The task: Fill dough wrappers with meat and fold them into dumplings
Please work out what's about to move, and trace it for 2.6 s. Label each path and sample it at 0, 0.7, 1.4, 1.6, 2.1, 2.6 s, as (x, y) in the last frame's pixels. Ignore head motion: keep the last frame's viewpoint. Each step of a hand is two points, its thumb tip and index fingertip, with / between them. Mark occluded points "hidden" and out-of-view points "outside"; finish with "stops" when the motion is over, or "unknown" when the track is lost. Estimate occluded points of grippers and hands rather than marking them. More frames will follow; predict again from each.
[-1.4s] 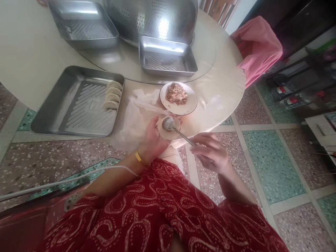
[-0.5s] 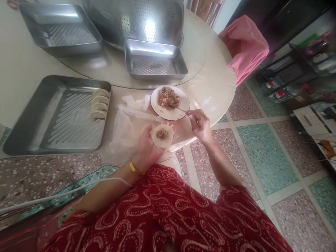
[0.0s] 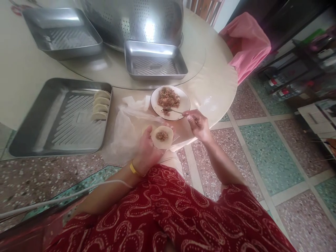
metal spoon: (177, 112) (180, 114) (176, 129) (173, 141) (175, 143) (173, 144)
left hand: (152, 127)/(166, 124) (152, 127)/(166, 125) (150, 125)/(164, 120) (152, 125)/(165, 121) (150, 123)/(164, 116) (149, 123)/(165, 119)
right hand: (188, 117)/(183, 115) (194, 111)/(189, 114) (201, 141)/(195, 139) (193, 152)/(190, 152) (199, 157)/(195, 155) (197, 161)/(193, 162)

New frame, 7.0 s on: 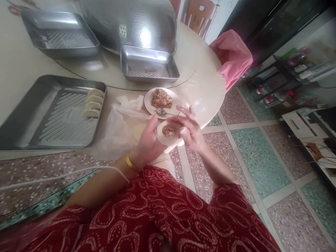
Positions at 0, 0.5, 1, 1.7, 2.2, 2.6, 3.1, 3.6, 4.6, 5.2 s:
round dough wrapper with meat filling: (169, 132) (160, 129) (161, 126) (161, 125) (160, 126) (165, 127) (166, 125) (168, 127) (171, 136) (174, 142)
left hand: (158, 115)/(177, 115) (149, 115)/(170, 112) (140, 113)/(164, 109) (137, 111)/(164, 107) (137, 111)/(166, 110) (144, 108)/(172, 110) (146, 105)/(172, 105) (150, 106)/(178, 112) (156, 109)/(180, 114) (168, 119)/(184, 122)
right hand: (182, 131)/(167, 122) (160, 147)/(148, 134) (154, 157)/(149, 141) (176, 152)/(165, 149) (160, 165)/(155, 154) (170, 159)/(164, 151) (173, 155)/(169, 152) (172, 152)/(165, 151) (175, 157)/(170, 157) (175, 148)/(184, 148)

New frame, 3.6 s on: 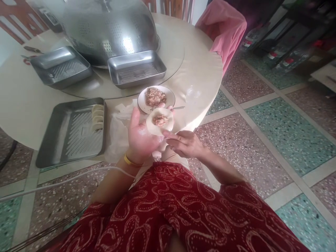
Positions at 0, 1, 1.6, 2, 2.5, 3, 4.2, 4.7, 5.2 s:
round dough wrapper with meat filling: (160, 121) (165, 128) (170, 133) (168, 138) (167, 138) (163, 138) (154, 137) (153, 137) (151, 139)
left hand: (136, 106)/(164, 105) (141, 107)/(167, 105) (157, 114)/(175, 113) (169, 128)/(174, 116) (168, 136)/(173, 125) (165, 134)/(165, 118) (150, 136)/(152, 136) (149, 136)/(152, 136) (148, 139)/(151, 137)
right hand: (173, 143)/(165, 144) (175, 148)/(170, 148) (174, 140)/(178, 137) (171, 145)/(169, 147) (166, 143)/(165, 144) (162, 140)/(157, 132) (157, 138)/(152, 131) (157, 136)/(152, 134) (154, 138)/(148, 136)

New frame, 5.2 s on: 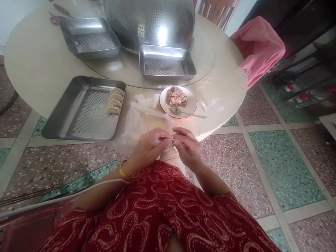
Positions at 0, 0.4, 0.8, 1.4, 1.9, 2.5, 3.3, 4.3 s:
round dough wrapper with meat filling: (171, 141) (168, 142) (167, 143) (167, 145) (164, 144) (162, 146) (158, 146) (155, 146)
left hand: (168, 140)/(170, 139) (163, 139)/(164, 141) (164, 141)/(164, 144) (165, 144)/(166, 143) (159, 143)/(158, 145) (157, 144)/(160, 147) (155, 144)/(156, 146) (151, 145)/(151, 148)
right hand: (174, 141)/(169, 137) (173, 142)/(169, 141) (168, 145)/(166, 144) (169, 144)/(163, 139) (170, 144)/(164, 142) (167, 147)/(162, 144) (163, 146)/(158, 143) (161, 144)/(157, 142)

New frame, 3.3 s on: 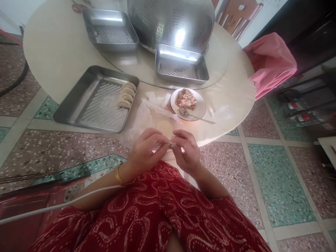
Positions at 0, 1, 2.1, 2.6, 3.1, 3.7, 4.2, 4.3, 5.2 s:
round dough wrapper with meat filling: (169, 144) (166, 144) (176, 136) (177, 138) (178, 137) (176, 133) (180, 135) (180, 134) (185, 139)
left hand: (166, 142)/(167, 143) (162, 142)/(161, 146) (176, 138)/(174, 136) (180, 140)/(178, 138) (180, 138)/(178, 136) (175, 133)/(182, 124) (179, 134)/(182, 132) (180, 133)/(183, 132) (185, 140)/(188, 138)
right hand: (173, 145)/(170, 142) (171, 142)/(169, 140) (187, 135)/(185, 134) (184, 136)/(183, 136) (187, 136)/(183, 137) (194, 135)/(191, 124) (189, 136)/(186, 133) (189, 134)/(185, 134) (196, 138)/(191, 138)

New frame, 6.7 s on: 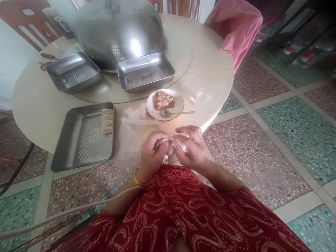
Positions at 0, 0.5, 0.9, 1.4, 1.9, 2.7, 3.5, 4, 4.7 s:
round dough wrapper with meat filling: (165, 141) (166, 143) (166, 143) (166, 144) (175, 144) (190, 146) (195, 149) stops
left hand: (167, 141)/(167, 139) (168, 142)/(169, 141) (170, 143)/(170, 141) (170, 144)/(170, 141) (176, 144)/(178, 143) (189, 147)/(191, 147) (196, 151)/(196, 150) (199, 151)/(197, 151) (194, 151)/(198, 150)

